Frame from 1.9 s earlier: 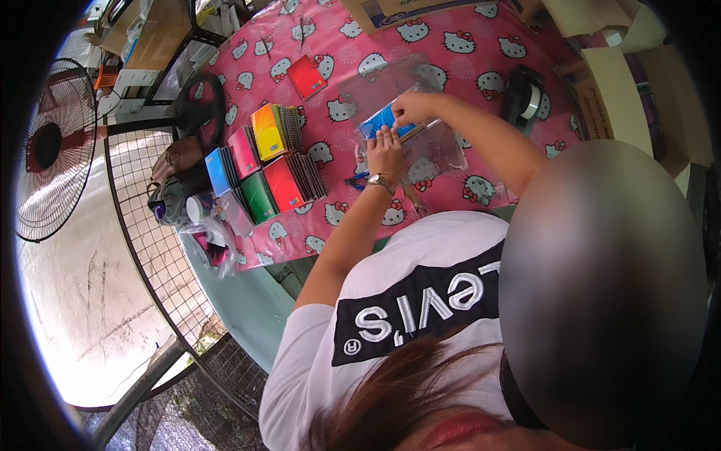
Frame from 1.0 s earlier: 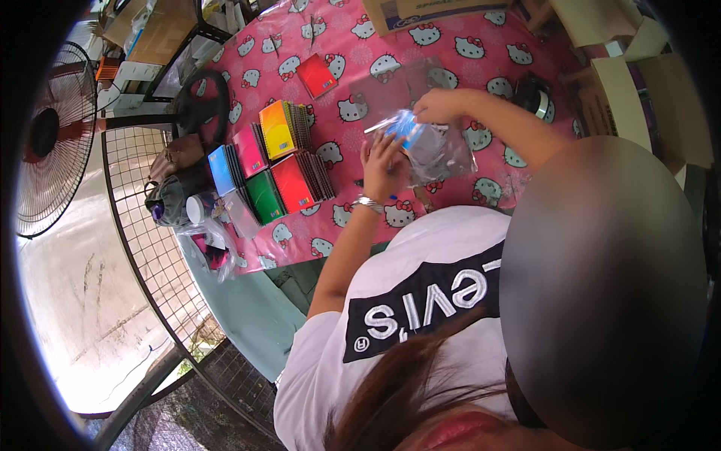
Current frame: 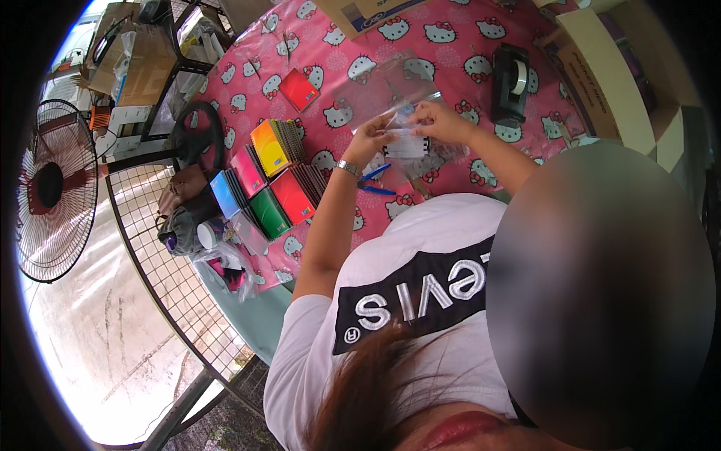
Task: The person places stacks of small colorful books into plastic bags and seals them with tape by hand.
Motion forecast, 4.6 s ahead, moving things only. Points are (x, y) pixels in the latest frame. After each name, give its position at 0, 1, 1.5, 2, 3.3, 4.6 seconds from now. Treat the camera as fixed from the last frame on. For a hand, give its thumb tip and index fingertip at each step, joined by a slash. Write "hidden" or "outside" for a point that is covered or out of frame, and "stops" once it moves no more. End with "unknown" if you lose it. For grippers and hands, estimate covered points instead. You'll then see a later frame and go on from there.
left hand: (395, 136)/(397, 121) (395, 146)/(393, 137) (394, 139)/(390, 124) (395, 134)/(393, 120) stops
right hand: (414, 136)/(404, 122) (410, 140)/(411, 134) (512, 109)/(510, 113) (401, 128)/(408, 118) (431, 119)/(428, 100) (431, 133)/(411, 113)

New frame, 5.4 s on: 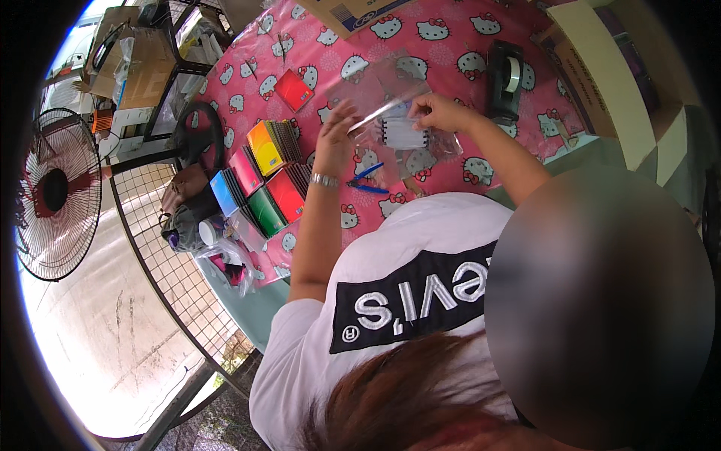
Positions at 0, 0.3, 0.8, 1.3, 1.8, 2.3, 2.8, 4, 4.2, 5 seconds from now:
left hand: (357, 124)/(361, 108) (393, 124)/(402, 113) (389, 142)/(397, 128) (396, 132)/(391, 125) (394, 127)/(395, 111) (396, 122)/(397, 110) (394, 113)/(390, 100) unknown
right hand: (415, 130)/(410, 119) (415, 128)/(413, 117) (421, 149)/(414, 132) (413, 123)/(415, 119) (513, 115)/(512, 117) (399, 114)/(406, 101) (423, 141)/(419, 110) (382, 22)/(380, 13) (262, 150)/(262, 139) (225, 177)/(231, 158)

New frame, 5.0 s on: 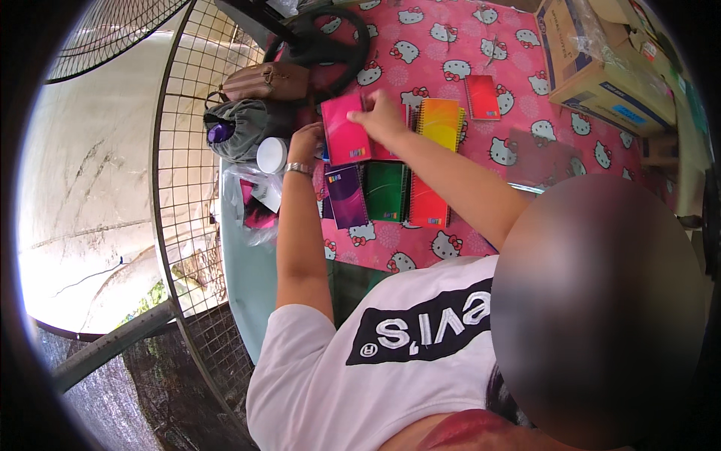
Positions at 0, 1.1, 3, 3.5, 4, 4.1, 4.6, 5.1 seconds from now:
stack of small colorful spiral notebooks: (345, 130) (410, 198) (388, 244) (380, 261) (379, 270) (391, 271) (511, 236) (537, 196)
left hand: (324, 124)/(327, 121) (371, 214)/(392, 198) (349, 274)/(375, 243) (361, 269)/(369, 255) (360, 281)/(372, 266) (369, 278)/(382, 263) (509, 225)/(513, 228) (542, 226)/(534, 175)
right hand: (356, 114)/(375, 100) (412, 210)/(408, 167) (392, 234)/(404, 185) (383, 188)/(389, 160) (355, 211)/(367, 167) (384, 241)/(386, 193) (534, 251)/(546, 242) (539, 216)/(556, 192)

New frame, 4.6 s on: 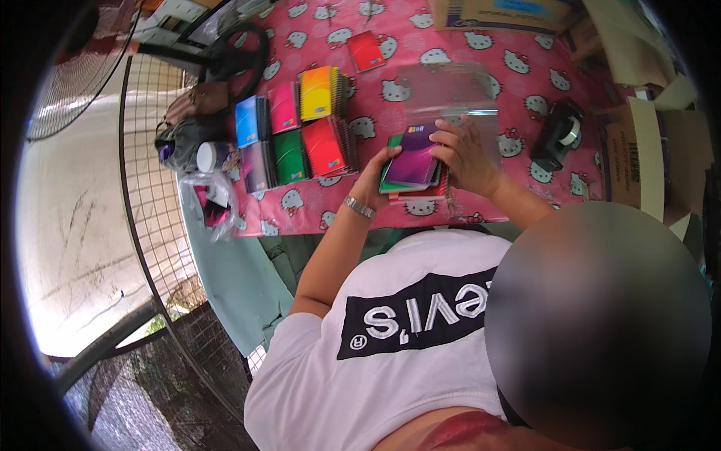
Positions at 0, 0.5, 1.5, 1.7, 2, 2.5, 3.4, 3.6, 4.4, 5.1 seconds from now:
stack of small colorful spiral notebooks: (412, 161) (452, 118) (448, 134) (445, 129) (447, 132) (445, 113) (450, 113) stops
clear plastic wrapping sheet: (451, 107) (451, 107) (451, 107) (451, 107) (451, 107) (451, 107) (451, 107) (451, 107) (446, 142) (447, 145)
blue-handled pliers: (408, 175) (408, 175) (408, 175) (408, 175) (408, 175) (408, 175) (408, 175) (408, 175) (400, 174) (382, 193)
left hand: (397, 148)/(413, 154) (451, 145)/(431, 100) (450, 153)/(439, 124) (449, 147)/(437, 123) (441, 151)/(442, 122) (432, 109)/(425, 98) (429, 111)/(428, 108) (428, 109)/(425, 104) (394, 174)/(393, 158) (376, 191)/(371, 185)
right hand: (440, 168)/(434, 150) (456, 141)/(467, 111) (456, 156)/(463, 119) (438, 166)/(452, 113) (448, 148)/(464, 110) (460, 107)/(468, 119) (479, 104)/(480, 100) (482, 104)/(488, 98) (442, 155)/(443, 151) (424, 164)/(429, 164)

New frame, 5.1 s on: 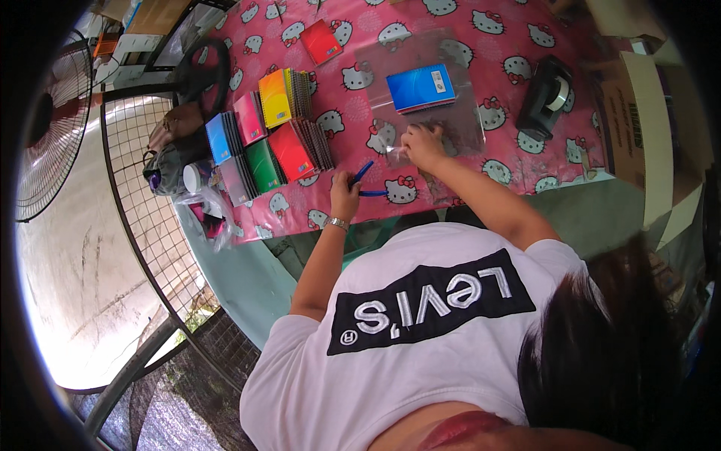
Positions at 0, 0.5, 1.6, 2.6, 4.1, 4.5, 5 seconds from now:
blue-handled pliers: (362, 184) (387, 165) (383, 155) (380, 160) (373, 164) stops
left hand: (358, 181)/(352, 176) (387, 149)/(374, 125) (378, 157)/(373, 151) (375, 165)/(372, 158) (430, 132)/(423, 102) (434, 130)/(426, 102) (437, 131)/(430, 99)
right hand: (402, 146)/(407, 146) (402, 144)/(405, 136) (406, 149)/(415, 149) (410, 141)/(420, 140) (456, 86)/(453, 80) (415, 68)/(414, 57) (484, 70)/(474, 49)

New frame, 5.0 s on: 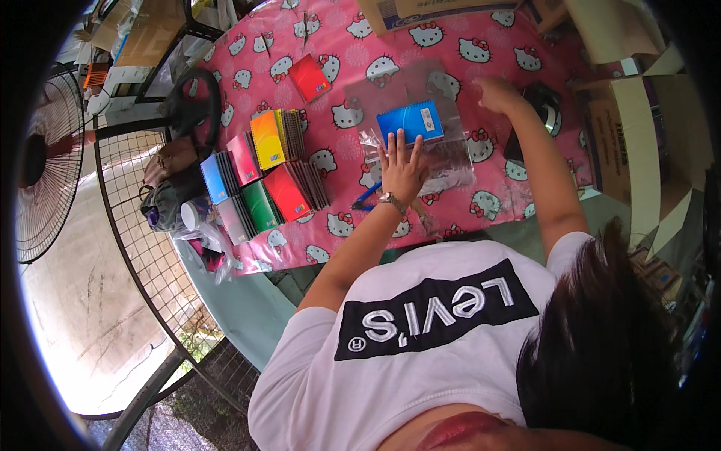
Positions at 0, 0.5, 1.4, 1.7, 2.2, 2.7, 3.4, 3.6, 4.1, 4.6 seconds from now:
stack of small colorful spiral notebooks: (409, 124) (408, 126) (400, 125) (406, 119) (415, 118) (409, 119) (404, 124) (405, 123) (420, 132) (422, 150)
clear plastic wrapping sheet: (426, 154) (422, 151) (406, 138) (412, 137) (421, 130) (425, 142) (420, 147) (418, 147) (427, 145) (425, 160)
left hand: (427, 166)/(420, 135) (425, 171)/(419, 137) (382, 119)/(384, 111) (404, 130)/(401, 116) (406, 133)/(406, 127) (416, 144)/(409, 117) (410, 146)/(410, 127) (412, 148)/(414, 125) (416, 156)/(417, 129) (412, 148)/(416, 130)
right hand: (472, 101)/(462, 80) (405, 79)/(406, 77) (415, 123)/(413, 120) (416, 127)/(413, 118) (397, 165)/(407, 135) (534, 160)/(533, 159) (419, 135)/(427, 125) (423, 133)/(428, 115) (423, 114)/(422, 108) (440, 151)/(427, 135)

